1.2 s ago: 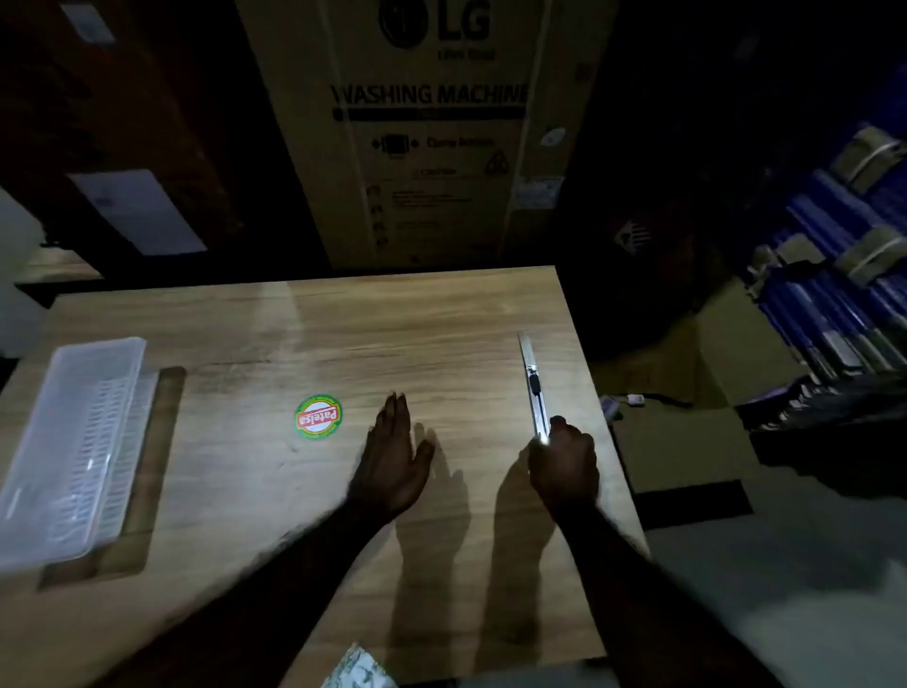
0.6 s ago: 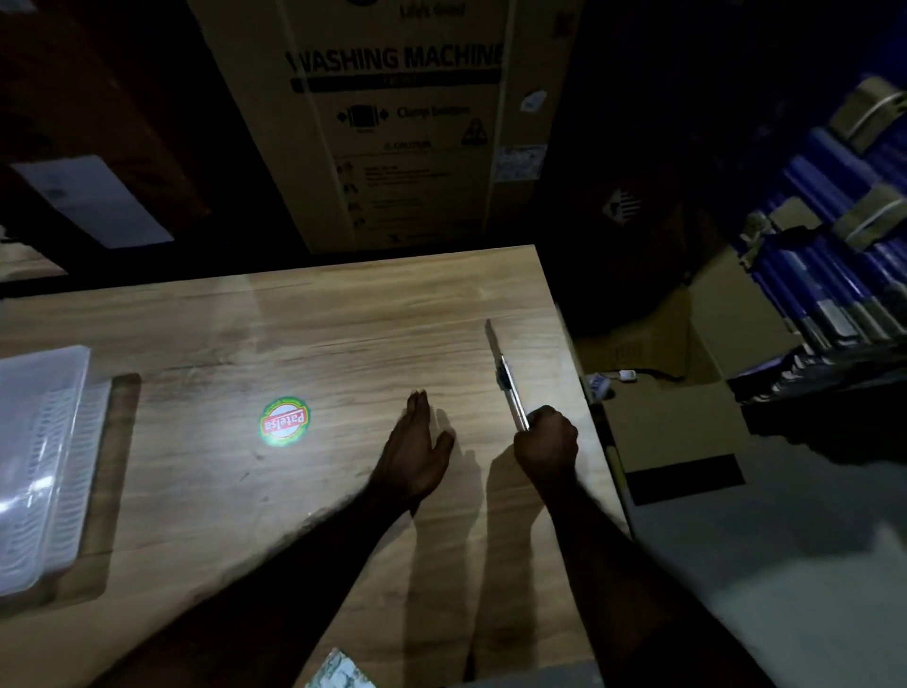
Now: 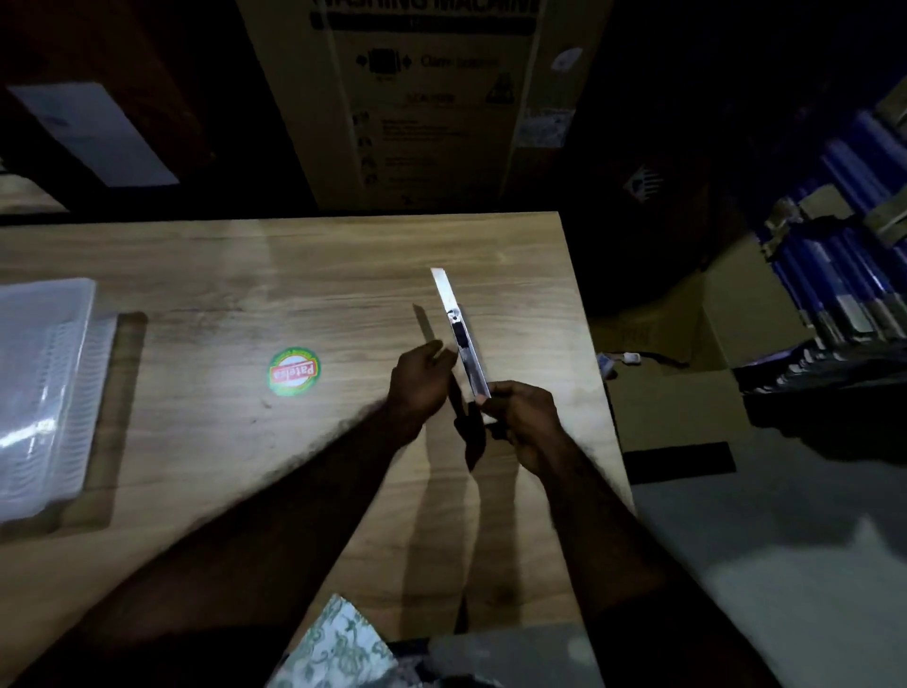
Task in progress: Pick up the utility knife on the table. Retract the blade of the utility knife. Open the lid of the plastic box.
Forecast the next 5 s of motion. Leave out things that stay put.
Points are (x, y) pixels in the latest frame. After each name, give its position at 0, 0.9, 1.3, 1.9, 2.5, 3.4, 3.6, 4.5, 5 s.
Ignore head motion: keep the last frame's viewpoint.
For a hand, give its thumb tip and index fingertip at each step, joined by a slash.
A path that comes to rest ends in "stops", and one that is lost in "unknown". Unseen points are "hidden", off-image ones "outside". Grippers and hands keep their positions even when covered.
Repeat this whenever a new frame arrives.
metal utility knife: (468, 350) (266, 410) (252, 394) (229, 340) (10, 342) outside outside outside outside
clear plastic box lid: (28, 393) (28, 393) (28, 393) (28, 393) (28, 393) (28, 393) (24, 399) outside outside
left hand: (460, 341)/(458, 354) (307, 398)/(315, 355) (301, 380)/(308, 351) (278, 340)/(280, 317) (76, 347)/(74, 321) outside (25, 424)/outside outside outside
right hand: (473, 404)/(476, 398) (323, 445)/(318, 433) (304, 416)/(307, 412) (286, 366)/(293, 364) (116, 372)/(107, 369) (30, 433)/(22, 429) (36, 432)/(16, 433) (47, 440)/(25, 441) (9, 401)/(31, 406)

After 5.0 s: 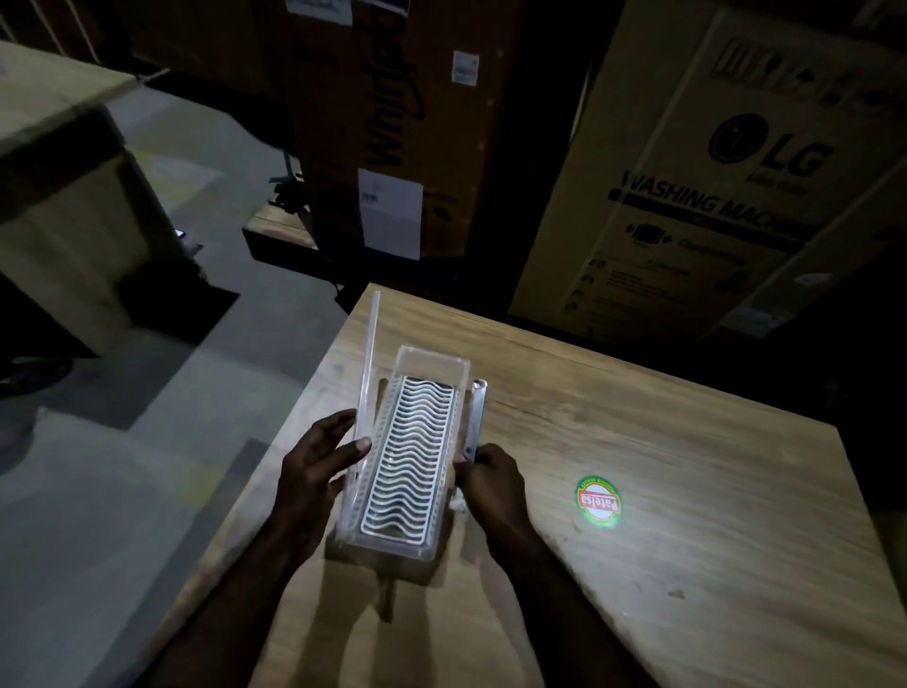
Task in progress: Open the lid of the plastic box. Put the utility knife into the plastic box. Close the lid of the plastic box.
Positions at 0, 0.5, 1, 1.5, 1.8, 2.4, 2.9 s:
metal utility knife: (469, 443) (407, 437) (403, 435) (421, 434) (416, 451) (423, 444) (423, 444)
clear plastic box lid: (364, 411) (367, 407) (361, 408) (365, 408) (368, 408) (411, 433) (408, 443)
left hand: (372, 448)/(364, 414) (372, 446)/(365, 411) (369, 446)/(363, 413) (370, 446)/(364, 413) (379, 445)/(368, 414) (435, 477)/(403, 430) (451, 490)/(414, 451)
right hand: (452, 463)/(452, 469) (411, 459)/(421, 448) (368, 485)/(384, 478) (411, 449)/(409, 449) (434, 427)/(435, 424) (448, 449)/(447, 444) (448, 444)/(447, 442)

